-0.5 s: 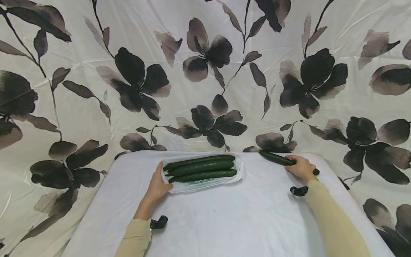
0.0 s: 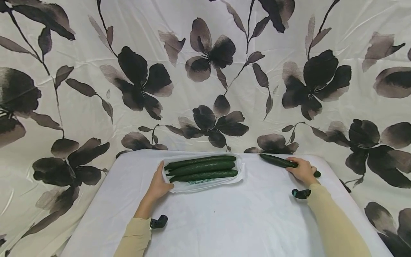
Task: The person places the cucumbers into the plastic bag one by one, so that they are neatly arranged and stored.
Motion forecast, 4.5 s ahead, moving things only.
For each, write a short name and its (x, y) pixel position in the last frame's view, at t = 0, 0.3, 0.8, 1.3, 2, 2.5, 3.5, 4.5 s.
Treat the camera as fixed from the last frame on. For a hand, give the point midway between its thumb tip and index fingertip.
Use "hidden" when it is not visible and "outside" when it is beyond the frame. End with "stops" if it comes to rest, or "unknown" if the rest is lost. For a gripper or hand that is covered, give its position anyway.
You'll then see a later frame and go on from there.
long dark green cucumber: (290, 164) (289, 164) (279, 160) (271, 160) (255, 159) (238, 155) (210, 156) (199, 159)
right hand: (279, 163) (279, 162) (269, 159) (262, 160) (246, 158) (230, 155) (203, 155) (191, 159)

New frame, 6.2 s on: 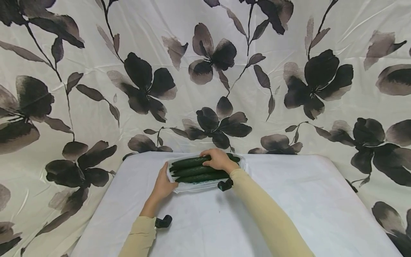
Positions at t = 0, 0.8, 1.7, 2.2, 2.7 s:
left hand: (166, 171) (166, 172) (166, 170) (167, 169) (152, 178)
right hand: (195, 159) (201, 158) (231, 151) (240, 161) (259, 167)

